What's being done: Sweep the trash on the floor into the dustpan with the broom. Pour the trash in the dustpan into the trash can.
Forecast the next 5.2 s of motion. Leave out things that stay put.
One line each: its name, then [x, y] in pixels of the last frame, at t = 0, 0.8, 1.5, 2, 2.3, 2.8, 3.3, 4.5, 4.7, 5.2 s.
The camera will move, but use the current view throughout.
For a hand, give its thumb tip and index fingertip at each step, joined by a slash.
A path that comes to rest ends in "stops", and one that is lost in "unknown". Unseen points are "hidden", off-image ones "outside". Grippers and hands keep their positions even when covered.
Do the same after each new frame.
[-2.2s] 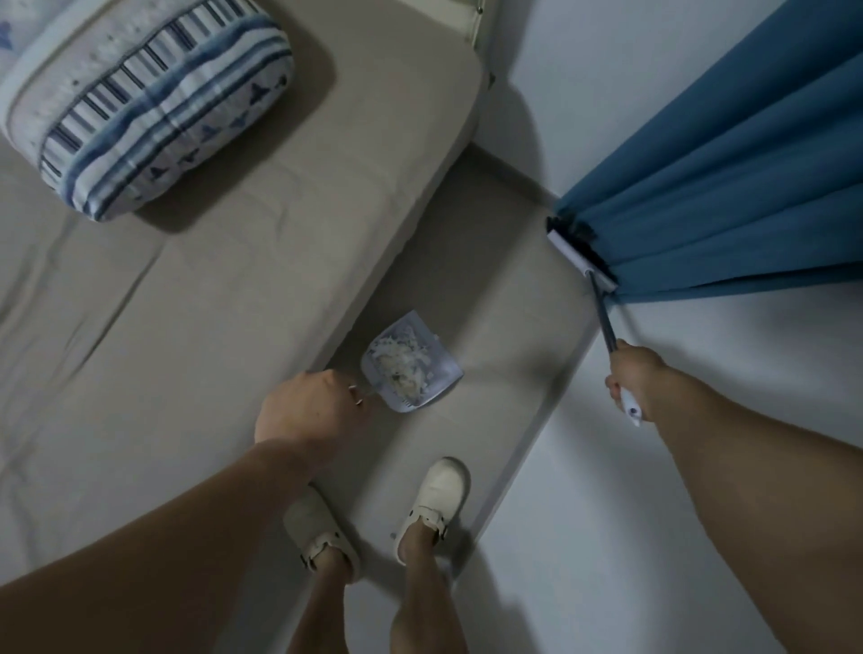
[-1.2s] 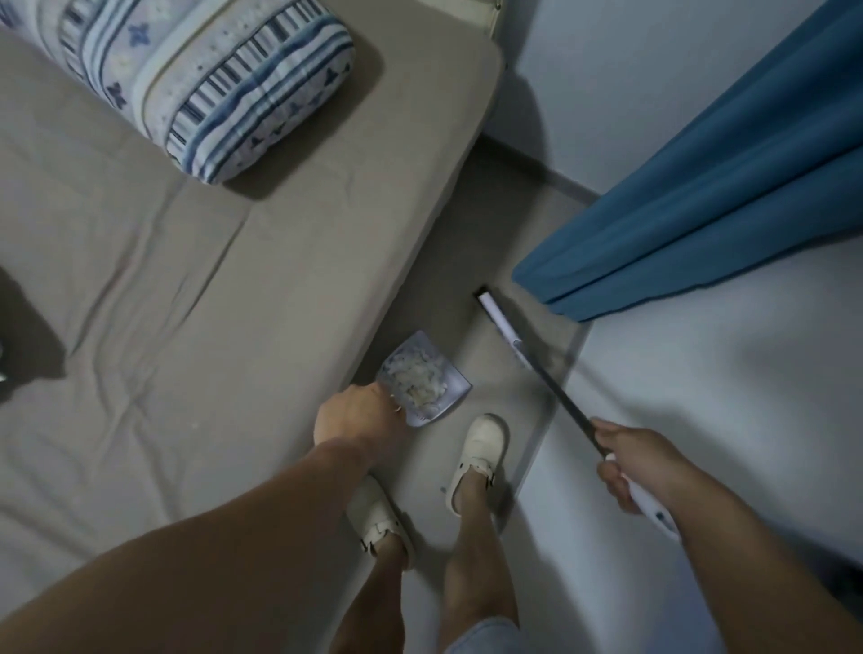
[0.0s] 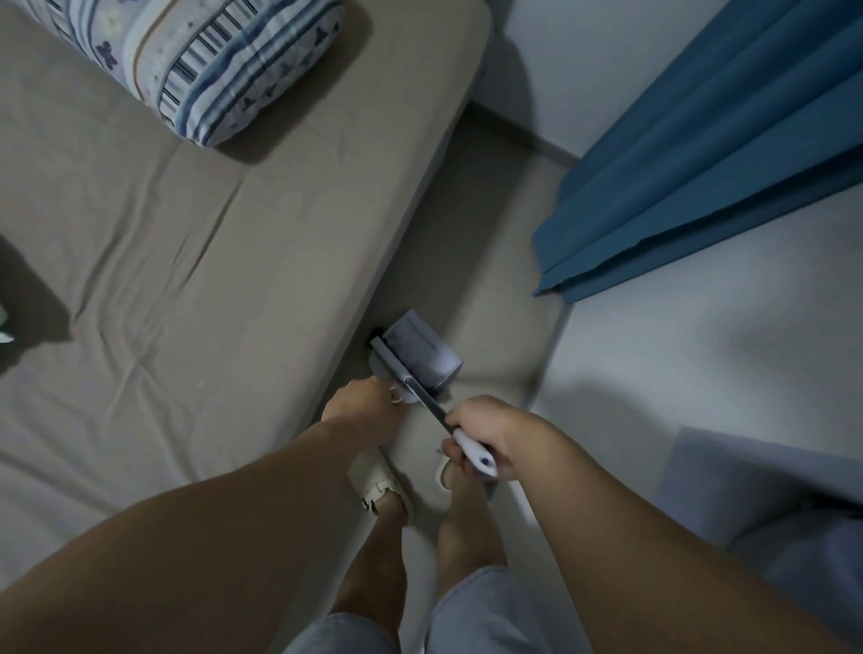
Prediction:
long-handled broom: [418, 391] [630, 416] outside outside hidden hidden hidden hidden hidden hidden
long-handled lavender dustpan: [419, 355] [557, 349] [728, 355] outside outside hidden hidden hidden hidden hidden
left hand: [388, 399]/[387, 412] [482, 341]/[463, 356] [739, 304]/[683, 288] outside/[651, 598] outside unknown
right hand: [455, 427]/[450, 440] [687, 435]/[682, 444] outside outside unknown

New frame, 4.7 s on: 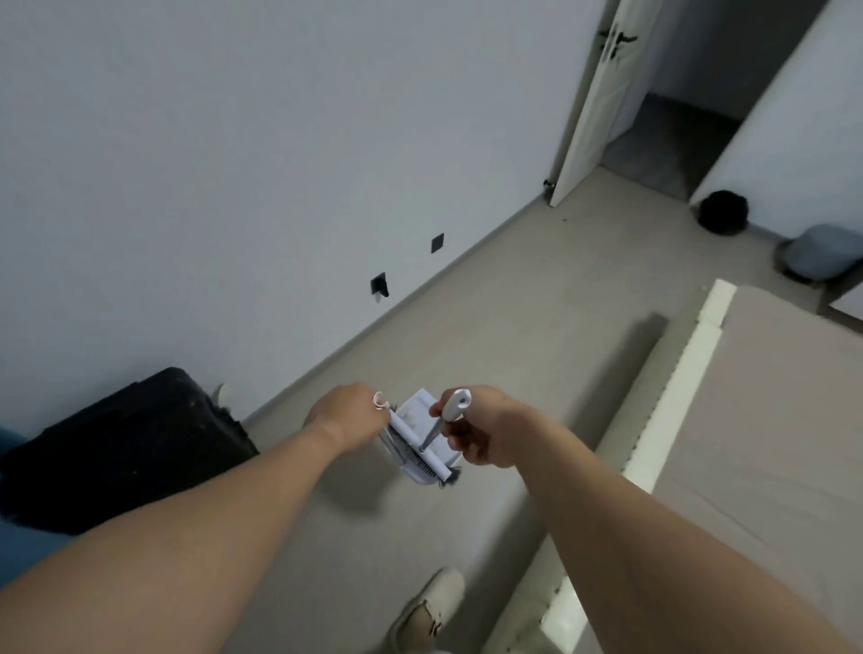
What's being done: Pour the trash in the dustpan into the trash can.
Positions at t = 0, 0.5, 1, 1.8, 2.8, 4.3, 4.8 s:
long-handled broom: [431, 436] [548, 293] [604, 208] [707, 137] [789, 97] [839, 75] [846, 79]
long-handled lavender dustpan: [419, 436] [532, 304] [591, 222] [693, 144] [775, 106] [812, 82] [810, 88]
left hand: [378, 414]/[363, 432] [503, 285]/[494, 296] [572, 209]/[563, 214] [676, 138]/[672, 136] [761, 99]/[754, 95] [801, 77]/[799, 75] [795, 81]/[795, 78]
right hand: [445, 416]/[435, 420] [556, 281]/[548, 282] [616, 205]/[612, 203] [720, 135]/[715, 136] [801, 99]/[797, 97] [852, 75]/[852, 78] outside/[862, 83]

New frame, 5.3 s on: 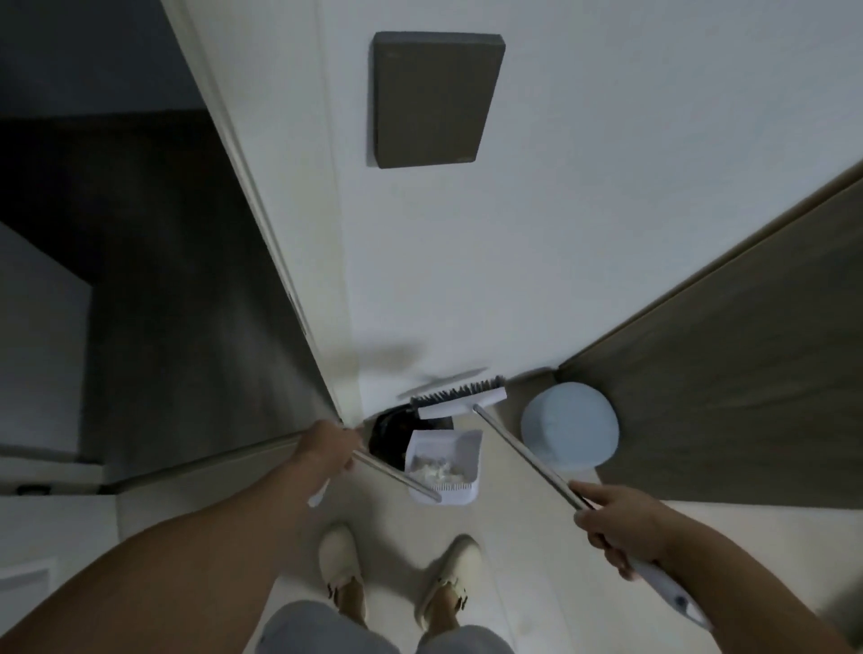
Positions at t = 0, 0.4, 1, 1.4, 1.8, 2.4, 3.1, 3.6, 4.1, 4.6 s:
long-handled broom: [520, 449] [523, 452] [528, 459] [529, 456] [505, 468] [489, 479] [476, 470] [484, 474] [494, 459] [495, 448]
long-handled lavender dustpan: [442, 467] [440, 470] [442, 468] [437, 463] [442, 475] [432, 481] [427, 473] [428, 472] [430, 471] [435, 473]
pile of white paper scraps: [436, 472] [435, 478] [439, 470] [433, 459] [434, 475] [428, 478] [427, 471] [414, 450] [412, 443] [425, 458]
left hand: [351, 442]/[350, 453] [346, 441]/[346, 456] [351, 431]/[351, 436] [359, 423]/[357, 439] [358, 429]/[354, 438] [351, 436]/[348, 445] [351, 428]/[352, 437] [352, 419]/[350, 432] [352, 424]/[349, 433] [343, 428]/[346, 437]
right hand: [582, 518]/[569, 481] [576, 514]/[565, 483] [586, 525]/[571, 491] [590, 518]/[574, 484] [556, 523]/[540, 498] [534, 526]/[524, 509] [521, 520]/[509, 499] [532, 515]/[520, 494] [555, 498]/[540, 474] [546, 498]/[534, 477]

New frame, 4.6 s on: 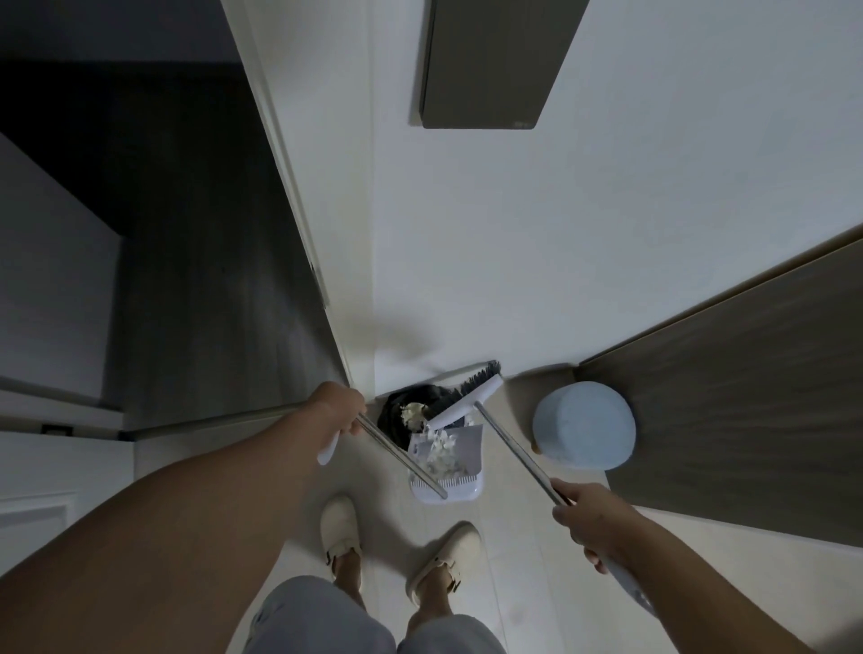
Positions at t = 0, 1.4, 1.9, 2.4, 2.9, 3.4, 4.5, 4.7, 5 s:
long-handled broom: [512, 446] [506, 444] [504, 462] [505, 477] [509, 459] [497, 468] [507, 470] [490, 485] [500, 461]
long-handled lavender dustpan: [446, 464] [437, 463] [441, 459] [435, 478] [435, 466] [428, 457] [435, 477] [429, 473] [434, 465]
pile of white paper scraps: [438, 449] [417, 419] stops
left hand: [356, 407]/[358, 418] [351, 407]/[350, 415] [355, 414]/[348, 416] [356, 416]/[348, 422] [351, 419]/[345, 425] [351, 415]/[343, 420] [353, 427]/[346, 434] [351, 423]/[345, 430] [346, 420]/[343, 426]
right hand: [563, 506]/[550, 481] [561, 497]/[549, 469] [549, 511]/[538, 487] [554, 518]/[542, 490] [558, 517]/[548, 490] [535, 523]/[525, 501] [563, 524]/[550, 495] [534, 537]/[524, 513] [537, 523]/[529, 497]

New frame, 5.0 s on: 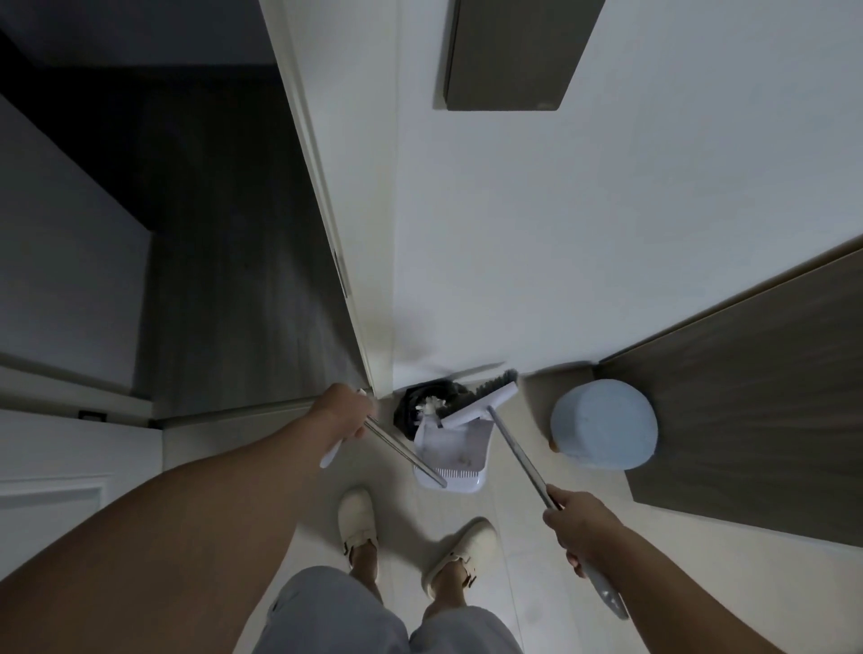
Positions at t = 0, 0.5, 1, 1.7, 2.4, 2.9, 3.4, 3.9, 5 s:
long-handled broom: [518, 452] [528, 457] [532, 444] [551, 468] [526, 470] [532, 464] [511, 473] [512, 481] [549, 475]
long-handled lavender dustpan: [452, 454] [452, 458] [459, 451] [443, 451] [463, 450] [463, 459] [449, 439] [453, 450] [473, 459]
left hand: [365, 407]/[363, 414] [371, 405]/[368, 419] [375, 411]/[373, 421] [380, 410]/[372, 424] [379, 426]/[361, 439] [381, 442]/[366, 452] [388, 450]/[382, 454] [385, 454]/[382, 457] [392, 442]/[375, 457]
right hand: [555, 514]/[547, 489] [576, 515]/[564, 489] [575, 521]/[564, 486] [591, 537]/[579, 509] [597, 531]/[577, 497] [620, 528]/[593, 494] [588, 531]/[566, 499] [599, 542]/[573, 509] [597, 554]/[584, 522]

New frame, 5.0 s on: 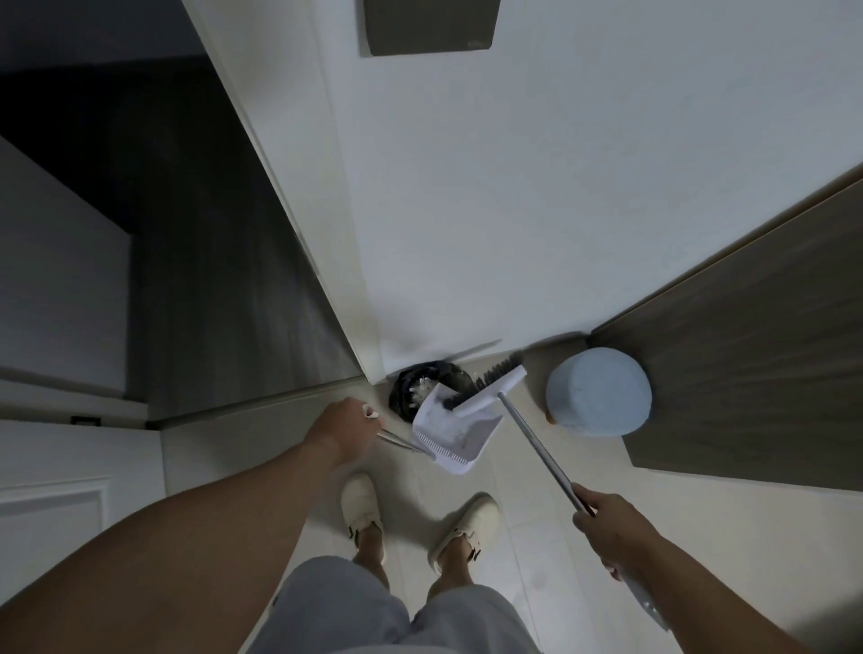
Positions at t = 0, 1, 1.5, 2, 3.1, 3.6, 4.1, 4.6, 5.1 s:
long-handled broom: [534, 441] [541, 436] [578, 443] [604, 445] [563, 399] [566, 439] [588, 437] [549, 489] [533, 525]
long-handled lavender dustpan: [456, 430] [449, 427] [482, 433] [549, 477] [517, 452] [505, 466] [489, 469] [463, 488] [409, 477]
left hand: [374, 420]/[357, 435] [348, 401]/[343, 404] [393, 383]/[387, 390] [482, 443]/[470, 452] [483, 462]/[480, 479] [472, 490]/[472, 506] [466, 488]/[457, 502] [435, 505]/[429, 511] [380, 489]/[377, 490]
right hand: [583, 513]/[570, 484] [596, 494]/[580, 475] [606, 485]/[613, 488] [628, 485]/[630, 486] [583, 441]/[573, 443] [599, 478]/[595, 474] [620, 479]/[622, 481] [583, 541]/[575, 547] [548, 584]/[539, 587]

